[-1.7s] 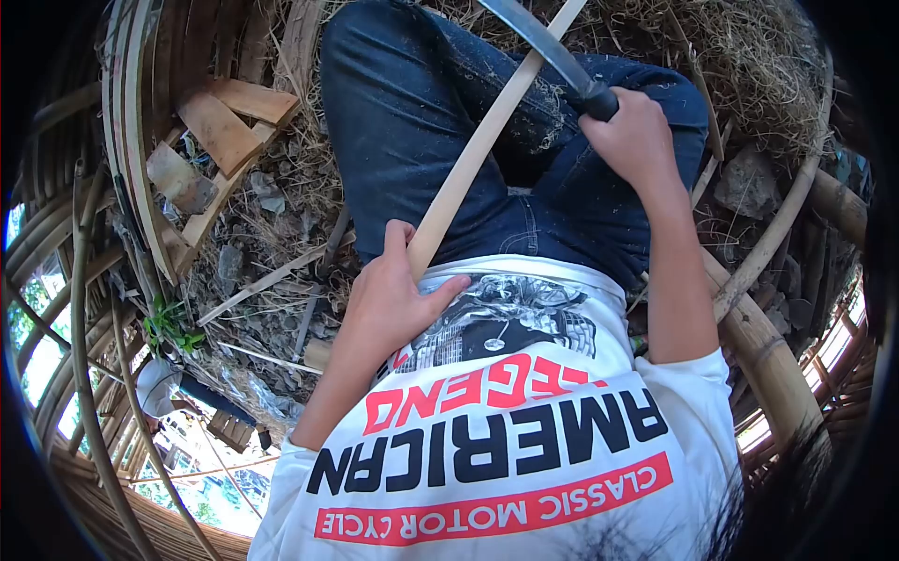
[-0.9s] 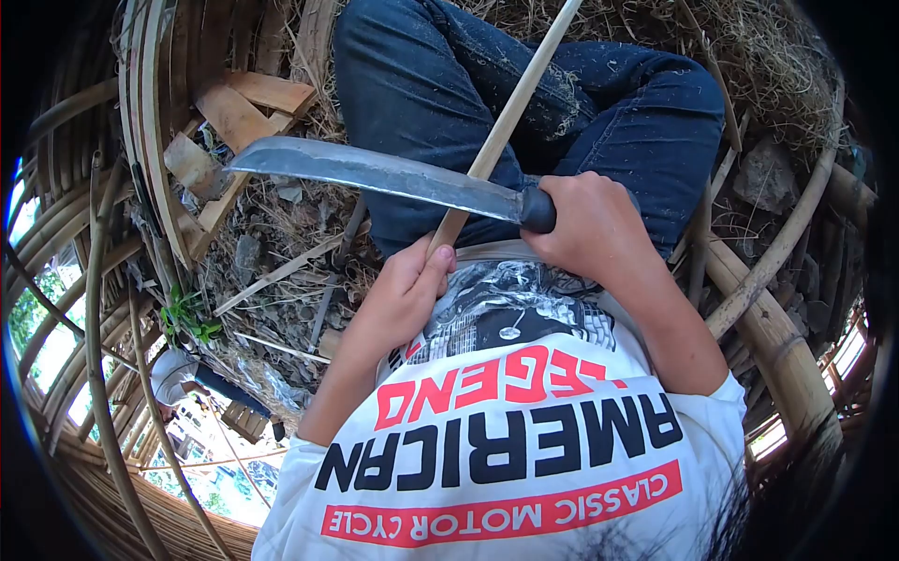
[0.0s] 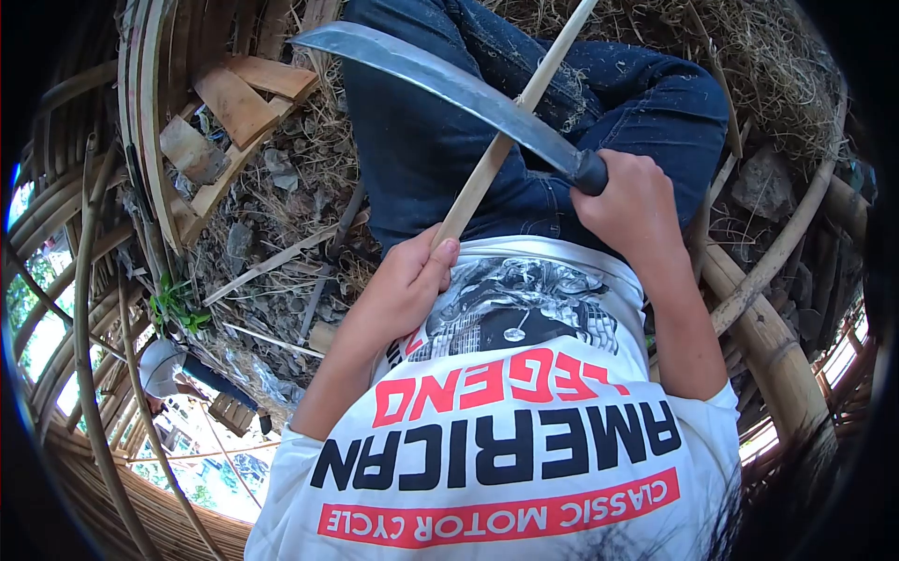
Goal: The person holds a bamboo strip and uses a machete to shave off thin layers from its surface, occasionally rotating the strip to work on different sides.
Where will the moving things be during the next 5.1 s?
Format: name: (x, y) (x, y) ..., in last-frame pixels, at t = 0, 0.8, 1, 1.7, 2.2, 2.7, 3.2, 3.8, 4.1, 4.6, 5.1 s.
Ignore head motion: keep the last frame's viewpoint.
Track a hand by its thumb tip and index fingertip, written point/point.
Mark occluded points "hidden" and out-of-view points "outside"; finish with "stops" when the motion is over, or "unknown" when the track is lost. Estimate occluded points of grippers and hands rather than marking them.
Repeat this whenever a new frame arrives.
long pale bamboo strip: (531, 97) (532, 104) (518, 134) (514, 134) (510, 123) (529, 126) (531, 115) (530, 90) (534, 92) (540, 66) (547, 56)
black-handled steel machete: (475, 98) (465, 101) (490, 89) (487, 80) (489, 71) (498, 63) (640, 39) (467, 134) (578, 15) (494, 78) (482, 82)
left hand: (453, 236)/(451, 262) (458, 239)/(456, 261) (455, 242)/(453, 264) (451, 249)/(449, 268) (451, 249)/(451, 268) (465, 248)/(462, 271) (456, 256)/(453, 275) (454, 246)/(450, 267) (451, 259)/(448, 278) (446, 254)/(444, 275) (450, 248)/(446, 268)
right hand: (583, 178)/(597, 172) (578, 175)/(591, 170) (601, 161)/(616, 158) (595, 160)/(608, 154) (588, 163)/(602, 156) (598, 160)/(612, 152) (674, 105)/(681, 101) (583, 192)/(591, 181) (652, 108)/(659, 108) (611, 147)/(619, 140) (598, 149)/(612, 141)

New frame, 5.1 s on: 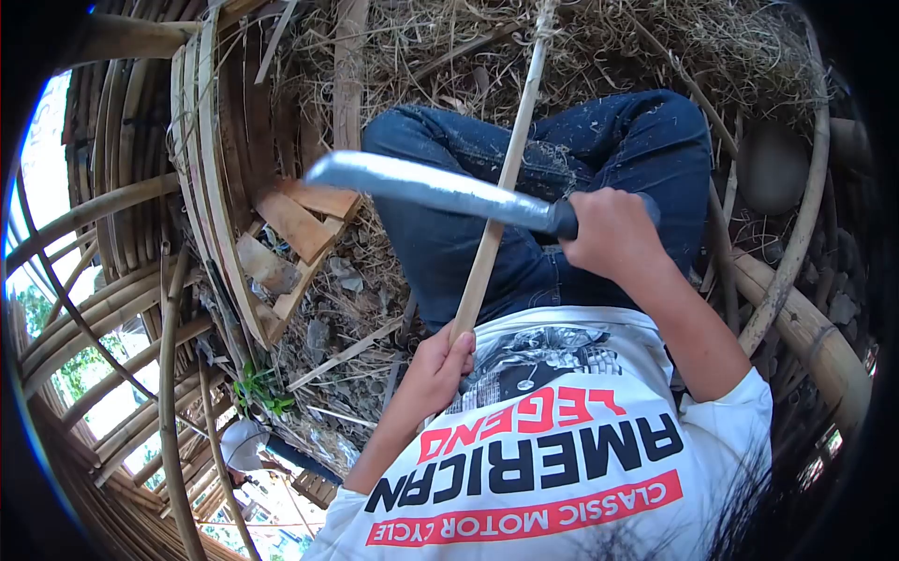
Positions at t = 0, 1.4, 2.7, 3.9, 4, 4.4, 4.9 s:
long pale bamboo strip: (514, 157) (522, 98) (519, 79) (534, 114) (527, 123) (520, 133) (517, 141)
black-handled steel machete: (471, 196) (480, 144) (530, 41) (460, 237) (452, 250) (439, 254) (468, 197)
left hand: (470, 332)/(472, 346) (451, 337)/(454, 353) (449, 324)/(452, 338) (476, 319)/(491, 334) (472, 319)/(487, 335) (474, 315)/(484, 321) (473, 319)/(482, 329)
right hand: (576, 223)/(588, 210) (594, 184)/(598, 169) (610, 114)/(620, 107) (543, 305)/(567, 279) (537, 312)/(568, 288) (523, 314)/(570, 296) (553, 258)/(600, 253)

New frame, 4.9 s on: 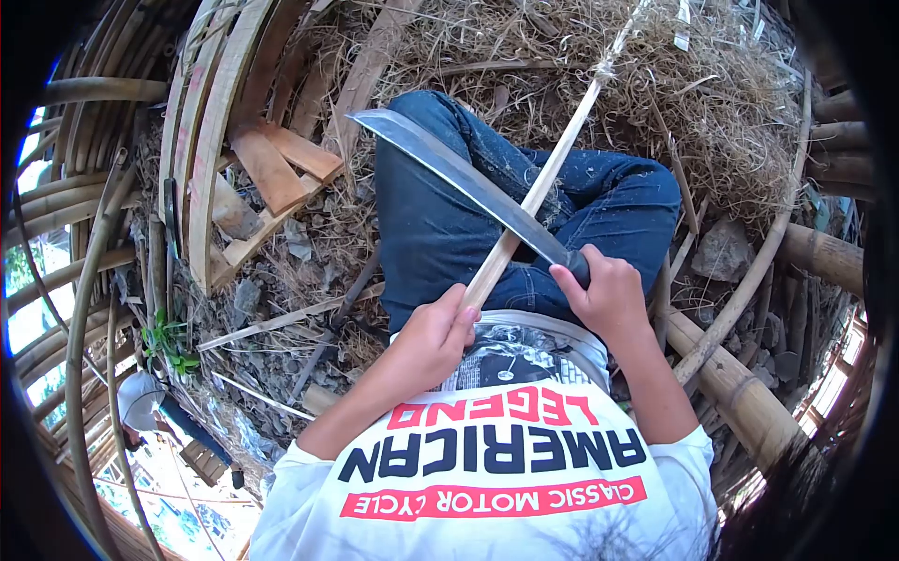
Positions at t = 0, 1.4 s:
long pale bamboo strip: (556, 161) (527, 194)
black-handled steel machete: (485, 194) (476, 215)

